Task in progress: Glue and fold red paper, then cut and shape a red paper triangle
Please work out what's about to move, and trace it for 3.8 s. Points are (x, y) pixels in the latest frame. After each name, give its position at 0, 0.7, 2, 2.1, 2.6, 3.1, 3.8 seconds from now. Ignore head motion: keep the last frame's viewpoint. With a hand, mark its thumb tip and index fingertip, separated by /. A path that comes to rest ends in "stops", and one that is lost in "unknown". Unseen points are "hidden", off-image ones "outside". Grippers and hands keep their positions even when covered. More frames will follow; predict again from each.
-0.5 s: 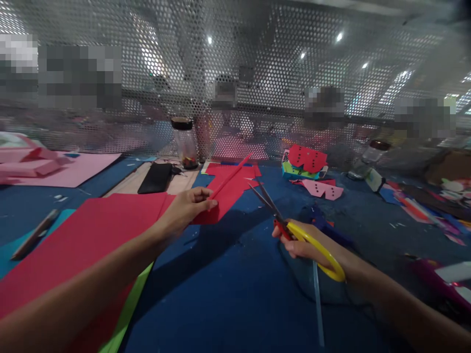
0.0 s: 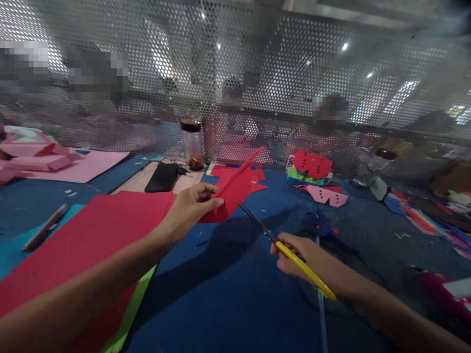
folded red paper triangle: (234, 190) (240, 196) stops
left hand: (226, 199)/(219, 193) (233, 209)/(224, 201) stops
right hand: (276, 263)/(276, 258) (274, 266)/(275, 262) (277, 269)/(274, 265) (278, 269)/(274, 264) (280, 270)/(275, 265) (282, 271)/(277, 265) (280, 267)/(277, 267)

